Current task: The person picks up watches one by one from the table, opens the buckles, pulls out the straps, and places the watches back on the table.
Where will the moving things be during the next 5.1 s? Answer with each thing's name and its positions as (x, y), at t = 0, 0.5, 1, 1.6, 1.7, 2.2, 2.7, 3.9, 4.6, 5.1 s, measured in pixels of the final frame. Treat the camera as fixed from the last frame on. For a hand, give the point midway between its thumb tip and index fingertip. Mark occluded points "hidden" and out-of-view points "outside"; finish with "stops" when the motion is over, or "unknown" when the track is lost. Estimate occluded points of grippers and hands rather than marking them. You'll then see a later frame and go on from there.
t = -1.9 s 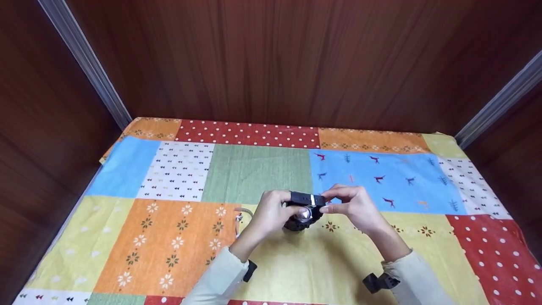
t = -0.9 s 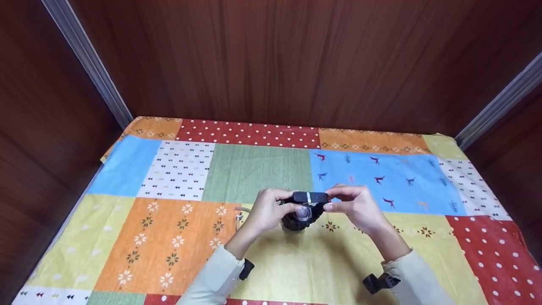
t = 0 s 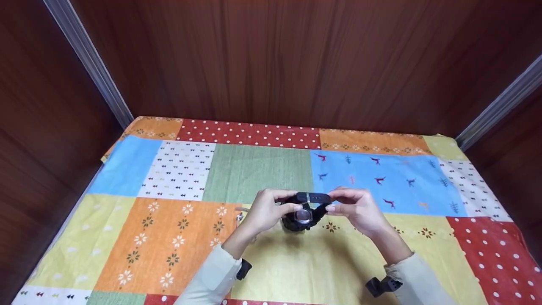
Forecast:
right hand: (330, 200) (328, 201) (326, 203) (325, 202) (326, 202) (329, 201) (330, 201) (337, 196) (342, 191) (339, 197)

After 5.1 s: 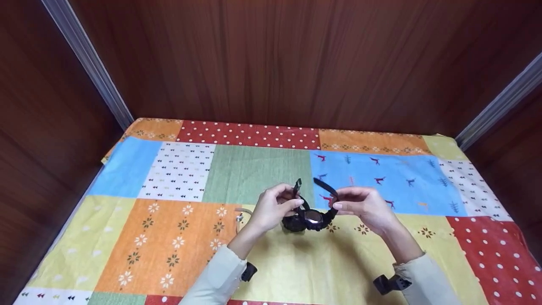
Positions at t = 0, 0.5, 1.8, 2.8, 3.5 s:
black digital wristwatch: (315, 218) (319, 220) (336, 223) (340, 225) (337, 218)
left hand: (306, 195) (310, 197) (323, 200) (331, 200) (325, 200)
right hand: (338, 198) (343, 200) (354, 201) (357, 205) (358, 208)

